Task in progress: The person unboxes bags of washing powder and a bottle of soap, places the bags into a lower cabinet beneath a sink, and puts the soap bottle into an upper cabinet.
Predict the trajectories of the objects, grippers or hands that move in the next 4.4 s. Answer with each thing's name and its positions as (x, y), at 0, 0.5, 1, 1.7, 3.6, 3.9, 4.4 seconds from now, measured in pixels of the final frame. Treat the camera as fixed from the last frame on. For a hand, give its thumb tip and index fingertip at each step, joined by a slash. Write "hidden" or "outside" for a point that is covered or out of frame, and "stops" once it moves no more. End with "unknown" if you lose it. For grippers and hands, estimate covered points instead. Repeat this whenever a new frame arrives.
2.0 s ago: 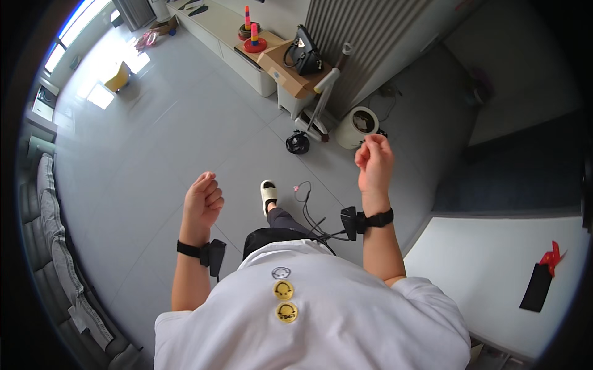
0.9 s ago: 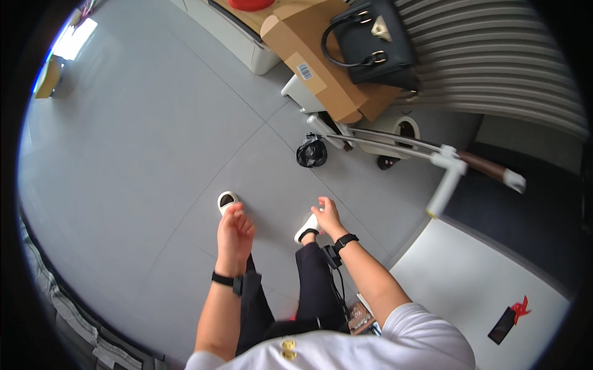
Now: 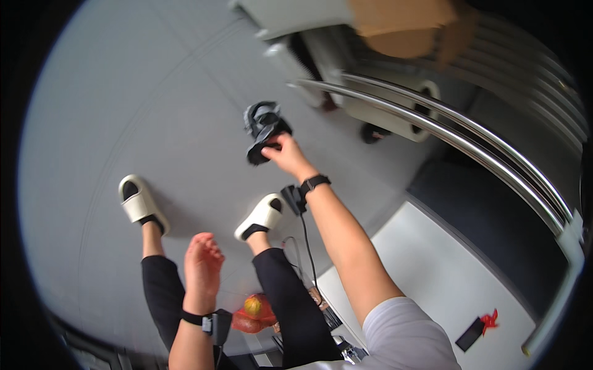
left hand: (203, 237)/(208, 237) (212, 235)/(217, 235) (238, 233)/(242, 232) (115, 349)/(123, 360) unknown
right hand: (264, 151)/(268, 141) (434, 118)/(440, 115) (438, 111)/(436, 112) (241, 317)/(229, 318) unknown

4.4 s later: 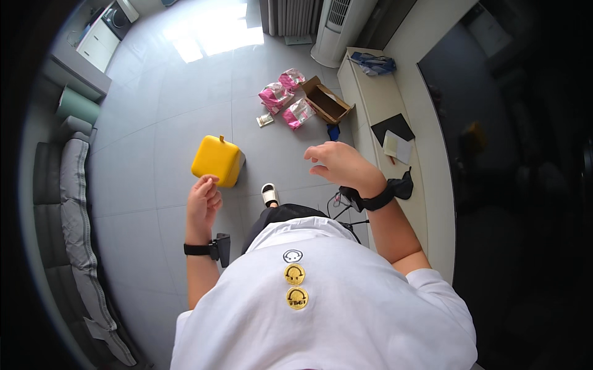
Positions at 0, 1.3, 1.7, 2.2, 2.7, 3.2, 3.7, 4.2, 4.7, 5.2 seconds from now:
left hand: (208, 179)/(214, 180) (232, 10)/(236, 10) (255, 11)/(254, 14) (261, 33)/(264, 39) (254, 40)/(254, 40) (234, 45)/(235, 51) (244, 38)/(242, 45) (276, 13)/(275, 20) outside (255, 23)/(255, 28)
right hand: (315, 171)/(312, 160) (302, 46)/(300, 52) (308, 47)/(308, 52) (290, 31)/(295, 36) (278, 29)/(284, 34) (293, 35)/(298, 39) (336, 58)/(343, 66) (365, 25)/(363, 33) outside (300, 29)/(299, 33)

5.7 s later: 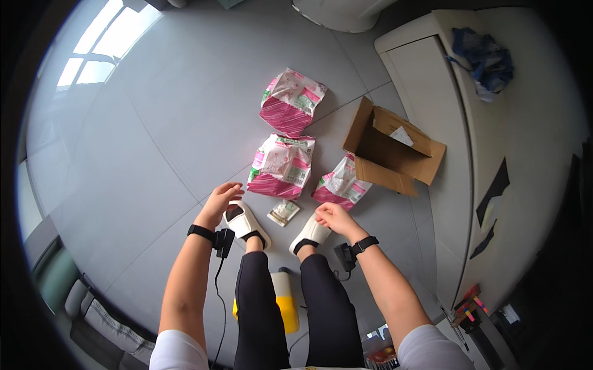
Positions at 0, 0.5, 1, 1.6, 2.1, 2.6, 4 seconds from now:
pink and white washing powder bag: (280, 167) (283, 164) (284, 175) (270, 176) (263, 175) (250, 168) (216, 185)
left hand: (236, 186)/(241, 185) (275, 172)/(268, 154) (273, 206)/(273, 196) (255, 199)/(250, 182) (236, 191)/(235, 182) (216, 189)/(213, 181) (189, 210)/(187, 208)
right hand: (315, 211)/(315, 213) (306, 155)/(309, 152) (300, 183)/(302, 169) (299, 187)/(304, 181) (291, 189)/(298, 187) (358, 177)/(359, 177) (238, 194)/(243, 199)

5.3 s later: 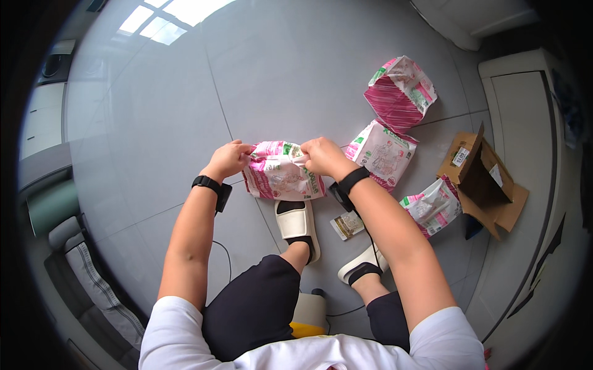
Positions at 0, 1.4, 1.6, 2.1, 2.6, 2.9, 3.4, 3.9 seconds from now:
pink and white washing powder bag: (282, 171) (291, 142) (290, 149) (287, 152) (287, 154) (288, 154) (290, 152) (304, 141)
left hand: (245, 155)/(250, 154) (249, 168)/(248, 171) (256, 179)/(257, 175) (264, 180)/(269, 165) (260, 174)/(257, 169) (261, 176)/(254, 177) (267, 170)/(268, 146) (281, 157)/(280, 155)
right hand: (311, 158)/(307, 157) (310, 158)/(298, 146) (301, 167)/(290, 157) (308, 163)/(305, 158) (301, 163)/(297, 161) (308, 162)/(302, 158) (316, 145)/(313, 142) (356, 93)/(360, 86)

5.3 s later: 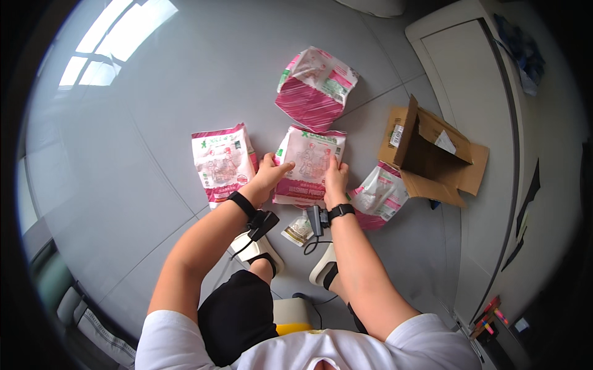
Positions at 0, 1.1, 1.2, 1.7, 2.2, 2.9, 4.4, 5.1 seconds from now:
pink and white washing powder bag: (309, 166) (259, 250) stops
pink and white washing powder bag: (315, 88) (307, 71) (301, 66) (262, 154) (269, 157) (261, 172) (258, 177) (207, 251)
pink and white washing powder bag: (379, 195) (379, 195) (379, 195) (379, 195) (379, 195) (379, 195) (366, 202) (393, 256)
left hand: (296, 164)/(279, 154) (270, 174)/(257, 159) (260, 169)/(258, 156) (222, 157)/(217, 152) (224, 134)/(235, 141) (224, 198)/(225, 205) (255, 190)/(245, 169) (172, 273)/(158, 274)
right hand: (334, 154)/(333, 163) (313, 80)/(326, 68) (310, 98)/(326, 84) (271, 179)/(278, 166) (290, 171)/(296, 143) (301, 186)/(297, 161) (398, 201)/(397, 190) (425, 291)/(429, 281)

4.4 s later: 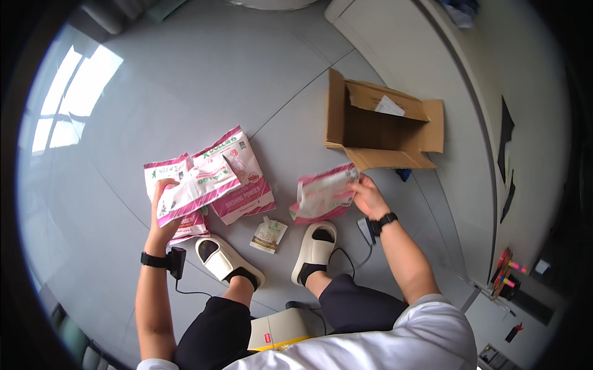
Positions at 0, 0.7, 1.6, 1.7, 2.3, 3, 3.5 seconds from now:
pink and white washing powder bag: (196, 189) (136, 263) hidden hidden hidden hidden hidden
pink and white washing powder bag: (325, 193) (315, 257) hidden hidden hidden hidden hidden
left hand: (190, 201)/(177, 183) (123, 284)/(115, 286) unknown
right hand: (351, 183)/(347, 171) (367, 279)/(366, 266) unknown

